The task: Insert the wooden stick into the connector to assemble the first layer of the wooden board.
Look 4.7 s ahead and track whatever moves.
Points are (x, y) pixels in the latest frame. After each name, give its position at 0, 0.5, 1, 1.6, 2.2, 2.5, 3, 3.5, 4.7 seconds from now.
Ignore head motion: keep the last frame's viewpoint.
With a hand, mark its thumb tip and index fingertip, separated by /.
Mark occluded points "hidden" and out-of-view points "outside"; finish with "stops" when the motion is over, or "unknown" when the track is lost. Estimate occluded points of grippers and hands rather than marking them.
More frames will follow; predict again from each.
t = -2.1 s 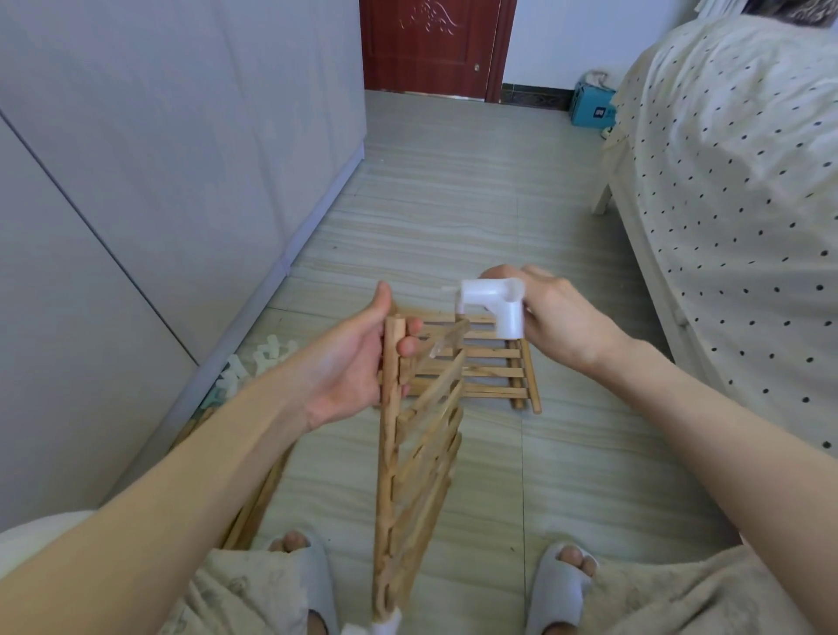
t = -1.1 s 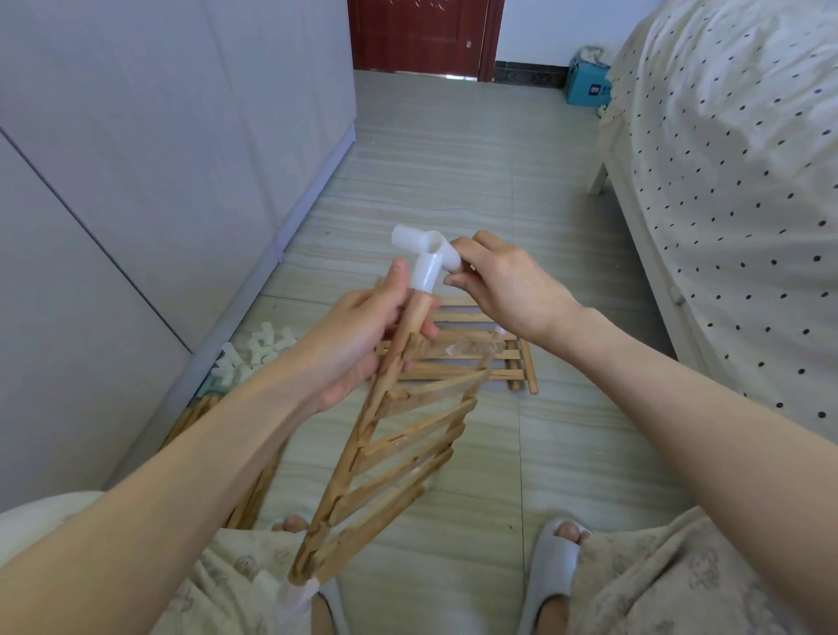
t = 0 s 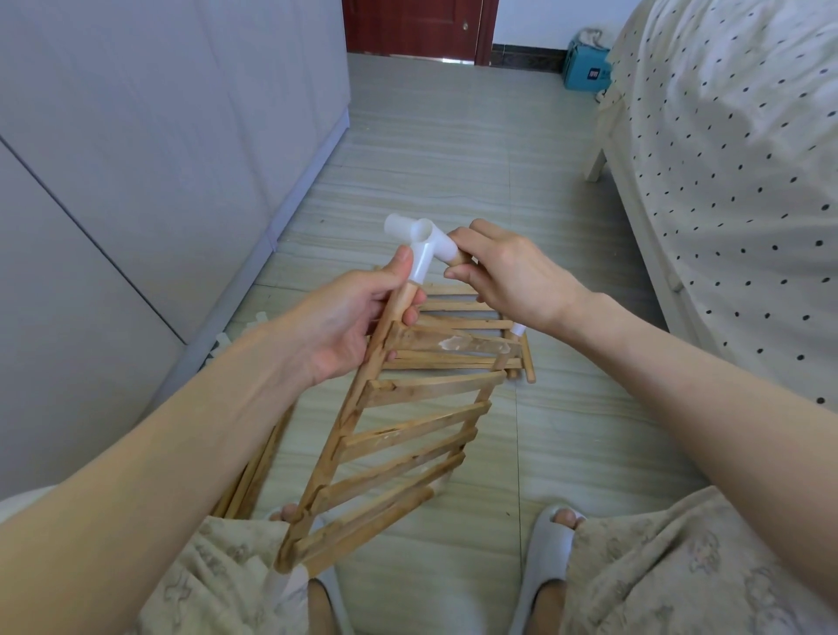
slatted wooden shelf panel: (399, 429) (401, 429) (395, 412) (363, 395) (353, 401) (353, 396) (352, 396) (346, 430) (364, 399)
round wooden stick: (482, 288) (483, 289) (476, 284) (480, 375) (485, 403) (485, 403) (485, 398) hidden hidden
white four-way plastic connector: (422, 242) (419, 242) (422, 237) (479, 306) (508, 360) (506, 369) (506, 364) (523, 410) (516, 380)
left hand: (421, 249)/(433, 306) (410, 247)/(424, 302) (423, 246)/(424, 290) (471, 293)/(462, 317) (504, 354)/(472, 359) (477, 361)/(452, 360) (474, 360)/(448, 371) (524, 411)/(479, 420) (506, 381)/(484, 401)
right hand: (449, 261)/(445, 245) (446, 264)/(445, 253) (447, 253)/(448, 240) (473, 342)/(481, 343) (515, 306)/(494, 341) (517, 299)/(511, 330) (522, 294)/(517, 322) (519, 362)/(515, 375) (521, 336)/(508, 369)

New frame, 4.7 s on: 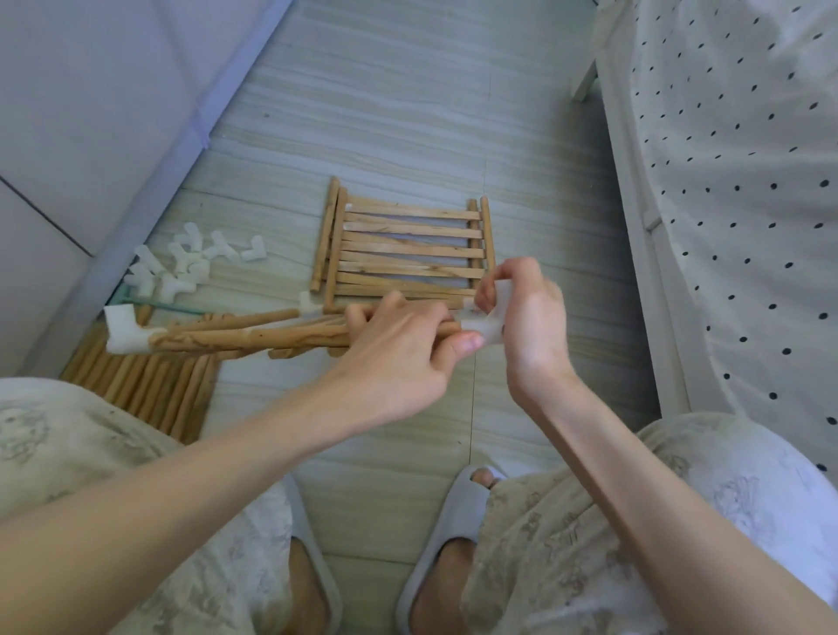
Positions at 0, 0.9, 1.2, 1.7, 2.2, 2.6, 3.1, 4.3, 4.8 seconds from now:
slatted wooden shelf panel: (308, 336) (320, 359) (327, 336) (371, 305) (379, 290) (401, 294) (399, 311) (375, 305) (428, 325)
round wooden stick: hidden (454, 351) (470, 292) (431, 208) (394, 254) (455, 261) (433, 264) (378, 243) (368, 265)
white four-way plastic connector: (490, 321) (464, 403) (487, 346) (510, 326) (573, 315) (619, 306) (604, 278) (544, 233) (543, 201)
left hand: (479, 322)/(451, 343) (452, 400)/(430, 413) (471, 355)/(446, 360) (488, 365)/(488, 368) (240, 222)/(213, 204) (300, 228)/(308, 227) (292, 210)/(288, 254) (185, 217)/(205, 248) (225, 295)/(250, 321)
right hand: (500, 269)/(482, 308) (483, 362)/(462, 385) (526, 274)/(479, 309) (449, 256)/(446, 257) (467, 287)/(501, 297) (453, 276)/(459, 252) (413, 270)/(436, 258) (541, 254)/(525, 238) (557, 181)/(534, 194)

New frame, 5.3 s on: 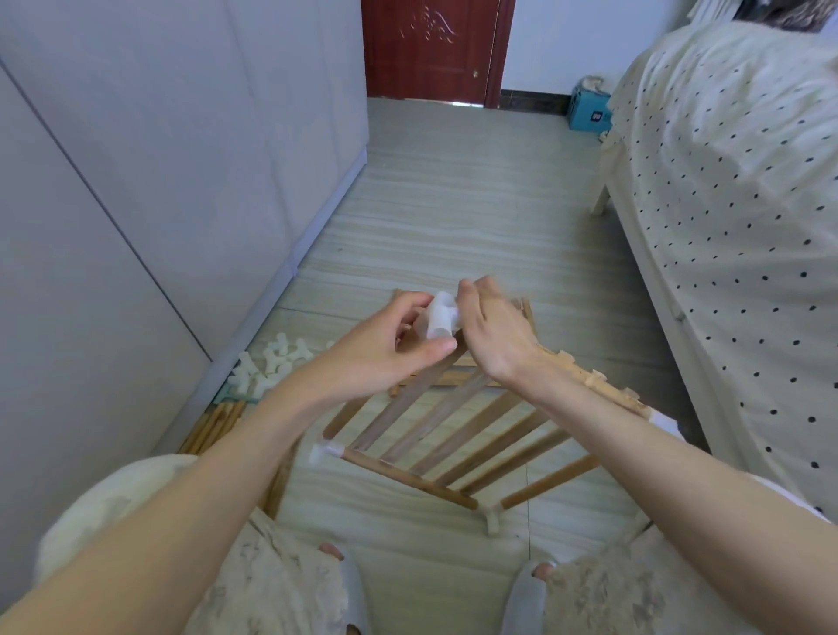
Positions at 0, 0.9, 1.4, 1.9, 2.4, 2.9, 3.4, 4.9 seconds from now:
slatted wooden shelf panel: (471, 426) (500, 398) (506, 400) (509, 411) (529, 410) (510, 417) (502, 433) (489, 363)
round wooden stick: (351, 411) (386, 382) (396, 430) (402, 442) (408, 448) (391, 430) (378, 428) (420, 331)
white four-way plastic connector: (441, 316) (391, 323) (382, 399) (377, 411) (368, 408) (360, 405) (361, 358) (367, 349)
left hand: (456, 333)/(445, 299) (393, 342)/(399, 313) (403, 355)/(399, 408) (401, 340)/(402, 408) (395, 371)/(392, 438) (392, 422)/(389, 383) (376, 324)/(351, 361) (302, 367)/(301, 363)
right hand: (463, 275)/(452, 312) (445, 329)/(435, 310) (418, 391)/(410, 374) (424, 393)/(448, 396) (424, 400)/(453, 413) (420, 376)/(437, 383) (413, 379)/(425, 389) (456, 313)/(480, 321)

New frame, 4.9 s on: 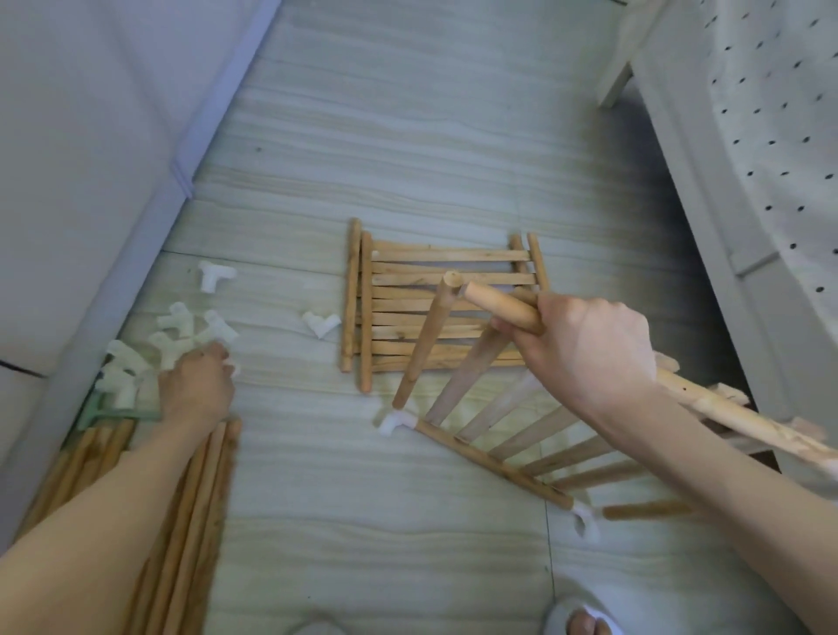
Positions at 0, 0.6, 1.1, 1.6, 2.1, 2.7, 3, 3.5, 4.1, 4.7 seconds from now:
slatted wooden shelf panel: (557, 412) (598, 527) (629, 574) (645, 576) (631, 559) (638, 617) outside outside outside outside
round wooden stick: (424, 343) (407, 511) (416, 563) (445, 594) (436, 571) outside outside outside outside outside
white three-way plastic connector: (220, 363) (322, 432) (347, 505) (400, 482) (412, 490) (679, 605) (613, 475) (773, 469) (716, 420) (829, 445)
left hand: (220, 365)/(218, 355) (289, 399)/(350, 391) (376, 494)/(359, 456) (423, 431)/(378, 454) (417, 451)/(354, 483) (771, 579)/(547, 554) (712, 486)/(629, 485) outside/(780, 417) (715, 458)/(696, 376) (766, 487)/(689, 464)
right hand: (493, 316)/(532, 327) (475, 448)/(512, 443) (472, 513)/(500, 494) (482, 505)/(528, 517) (480, 488)/(505, 473) (578, 486)/(578, 439) (647, 517)/(735, 547) (699, 488)/(693, 449) (703, 428)/(751, 447) outside/(787, 499)

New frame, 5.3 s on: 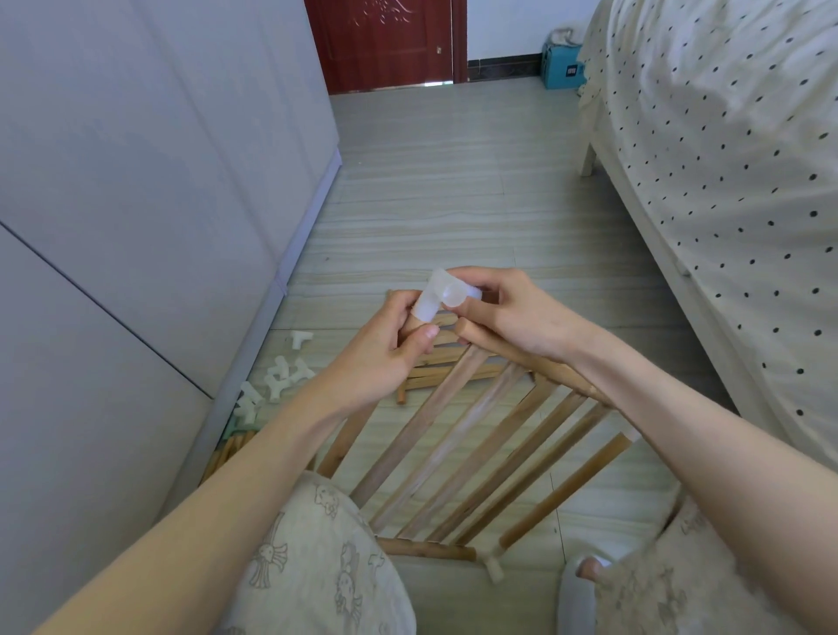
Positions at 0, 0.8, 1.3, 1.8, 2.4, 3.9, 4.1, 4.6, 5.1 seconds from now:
slatted wooden shelf panel: (482, 452) (482, 444) (505, 455) (504, 452) (521, 448) (449, 391) (422, 399) (395, 406) (423, 394)
round wooden stick: (356, 422) (341, 415) (367, 463) (383, 457) (390, 452) (355, 272) (372, 290) (444, 312) (528, 339)
white three-way plastic connector: (443, 293) (369, 332) (358, 403) (371, 419) (380, 411) (373, 241) (376, 240) (390, 249) (446, 255)
left hand: (435, 325)/(441, 301) (369, 311)/(378, 325) (364, 362)/(373, 383) (383, 373)/(394, 390) (405, 351)/(398, 411) (332, 239)/(359, 265) (359, 242)/(400, 272) (390, 247)/(413, 299) (412, 250)/(441, 306)
right hand: (441, 293)/(423, 291) (391, 358)/(398, 342) (389, 401)/(405, 385) (387, 408)/(408, 396) (427, 407)/(435, 394) (414, 318)/(432, 337) (395, 348)/(407, 348) (458, 242)/(446, 225) (449, 253)/(464, 278)

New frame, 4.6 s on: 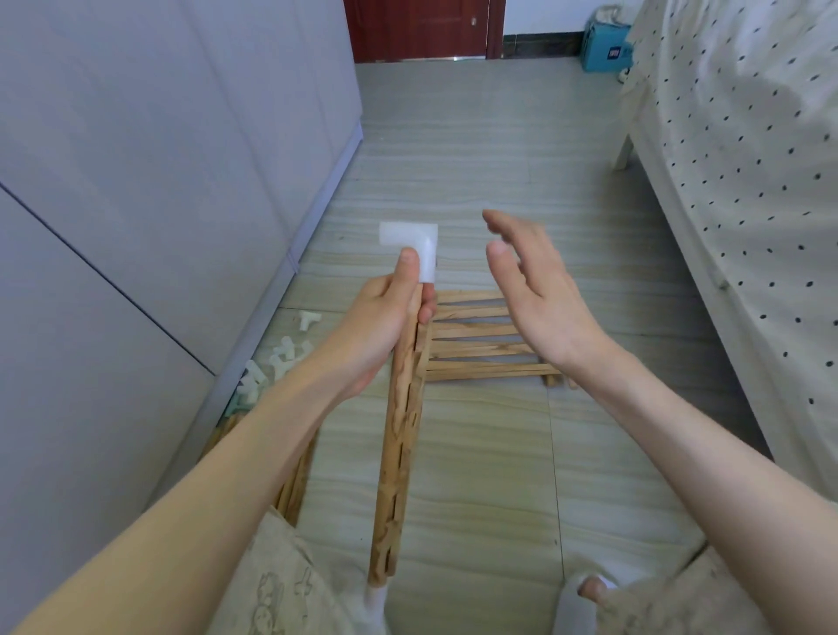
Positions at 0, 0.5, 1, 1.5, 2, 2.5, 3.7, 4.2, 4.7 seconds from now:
slatted wooden shelf panel: (406, 419) (437, 408) (440, 423) (434, 431) (421, 441) (461, 426) (412, 409) (451, 393) (437, 404)
round wooden stick: (467, 319) (561, 359) (560, 360) (555, 368) (582, 366) (609, 364) hidden (561, 415) (549, 401)
white three-way plastic connector: (414, 245) (476, 256) (477, 275) (465, 287) (460, 305) (546, 301) (523, 387) (584, 391) hidden
left hand: (413, 242)/(435, 302) (439, 248)/(465, 313) (471, 286)/(481, 328) (462, 302)/(468, 336) (456, 319)/(477, 322) (469, 357)/(473, 376) (468, 391)/(459, 391) (462, 403)/(468, 372) (480, 424)/(483, 392)
right hand: (490, 242)/(476, 220) (479, 255)/(493, 284) (477, 249)/(471, 306) (457, 269)/(456, 317) (447, 294)/(448, 342) (506, 234)/(510, 316) (509, 331)/(521, 367) (555, 353)/(559, 378) (525, 412)/(570, 408)

